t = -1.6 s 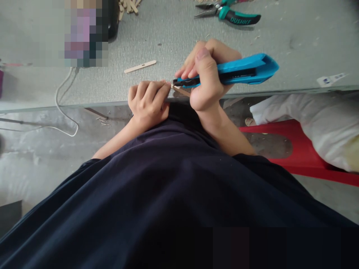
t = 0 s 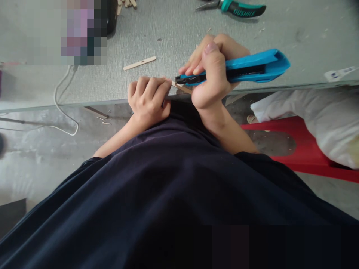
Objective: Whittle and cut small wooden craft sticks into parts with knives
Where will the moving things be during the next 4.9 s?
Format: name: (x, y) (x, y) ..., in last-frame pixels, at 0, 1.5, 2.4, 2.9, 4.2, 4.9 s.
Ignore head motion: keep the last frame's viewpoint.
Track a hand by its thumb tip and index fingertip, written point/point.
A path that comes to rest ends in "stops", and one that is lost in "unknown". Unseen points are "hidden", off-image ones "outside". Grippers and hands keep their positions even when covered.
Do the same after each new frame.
blue utility knife: (233, 72) (235, 56) (232, 65) (232, 72) (240, 59) (240, 61)
right hand: (211, 37)/(197, 78) (236, 27)/(191, 65) (226, 20)/(188, 72) (236, 32)/(194, 80) (241, 27)/(197, 72) (255, 10)/(196, 71)

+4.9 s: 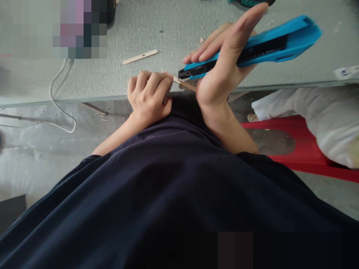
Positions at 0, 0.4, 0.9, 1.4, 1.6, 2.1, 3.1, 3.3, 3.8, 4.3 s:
blue utility knife: (250, 52) (245, 61) (246, 65) (247, 65) (246, 63) (237, 64) (234, 56) (233, 56) (243, 53) (301, 17)
wooden craft stick: (180, 82) (180, 82) (181, 81) (181, 82) (181, 82) (176, 86) (172, 85) (171, 83) (174, 88) (175, 86)
left hand: (168, 94)/(173, 80) (165, 93)/(172, 79) (166, 92)/(172, 79) (168, 94)/(172, 78) (174, 96)/(172, 76) (188, 107)/(175, 75) (174, 103)/(172, 89) (174, 106)/(172, 91) (169, 96)/(169, 90) (168, 96)/(169, 88)
right hand: outside/(201, 64) (250, 15)/(197, 71) (252, 13)/(205, 76) (254, 19)/(204, 74) (248, 16)/(201, 70) (205, 43)/(191, 70) (190, 63)/(186, 63) (191, 62)/(186, 62) (199, 53)/(189, 63) outside/(224, 49)

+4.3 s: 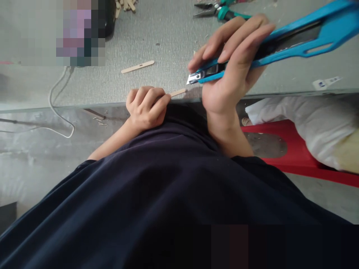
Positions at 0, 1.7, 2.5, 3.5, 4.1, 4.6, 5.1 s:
blue utility knife: (273, 46) (233, 79) (219, 89) (226, 90) (225, 92) (222, 94) (218, 93)
left hand: (165, 103)/(166, 96) (171, 108)/(170, 93) (172, 106)/(171, 95) (176, 108)/(171, 95) (175, 108)/(171, 96) (174, 108)/(172, 95) (172, 108)/(167, 98)
right hand: (256, 30)/(213, 66) (263, 37)/(207, 85) (199, 60)/(193, 93) (238, 59)/(202, 92) (239, 74)/(203, 94) (228, 74)/(197, 94) (211, 78)/(194, 95)

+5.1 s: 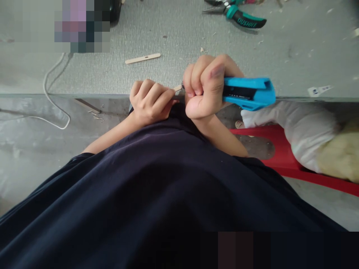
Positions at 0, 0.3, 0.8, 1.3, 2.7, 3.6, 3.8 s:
blue utility knife: (230, 90) (238, 92) (230, 92) (230, 90) hidden (224, 97) (224, 97)
left hand: (175, 105)/(170, 94) (176, 109)/(171, 96) (176, 106)/(172, 96) (175, 105)/(172, 96) (175, 99)/(172, 96) (178, 99)/(170, 96) (179, 100)/(171, 96)
right hand: (229, 72)/(201, 91) (271, 91)/(218, 90) (263, 82)/(207, 90) (268, 77)/(207, 92) unknown

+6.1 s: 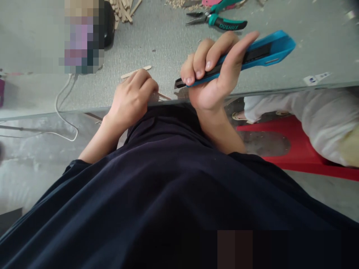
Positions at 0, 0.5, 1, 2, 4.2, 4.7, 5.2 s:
blue utility knife: (236, 61) (241, 58) (220, 73) hidden hidden (193, 98) (198, 100)
wooden craft stick: (158, 94) (166, 91) (161, 94) (160, 95) (162, 95) (163, 96) (165, 97)
left hand: (151, 88)/(156, 90) (156, 90)/(162, 91) (156, 95)/(157, 97) (161, 84)/(155, 96) (160, 87)/(149, 93) (161, 86)/(148, 91) (159, 84)/(159, 91)
right hand: (278, 42)/(211, 73) outside/(214, 72) (221, 59)/(199, 88) unknown

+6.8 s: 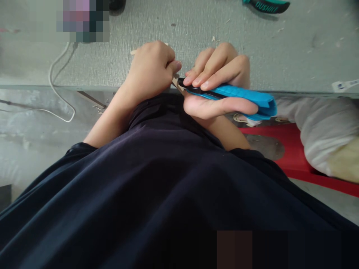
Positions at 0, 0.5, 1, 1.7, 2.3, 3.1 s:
blue utility knife: (227, 94) (229, 94) (241, 69) (246, 68) (251, 79) (251, 69)
left hand: (175, 67)/(163, 73) (176, 68)/(163, 73) (172, 86)/(172, 66) (171, 90)/(171, 77) (171, 84)/(172, 79) (173, 89)/(171, 79)
right hand: (275, 101)/(201, 86) (273, 96)/(201, 85) (228, 33)/(192, 63) (247, 23)/(203, 69) (291, 30)/(216, 77) (289, 46)/(209, 72)

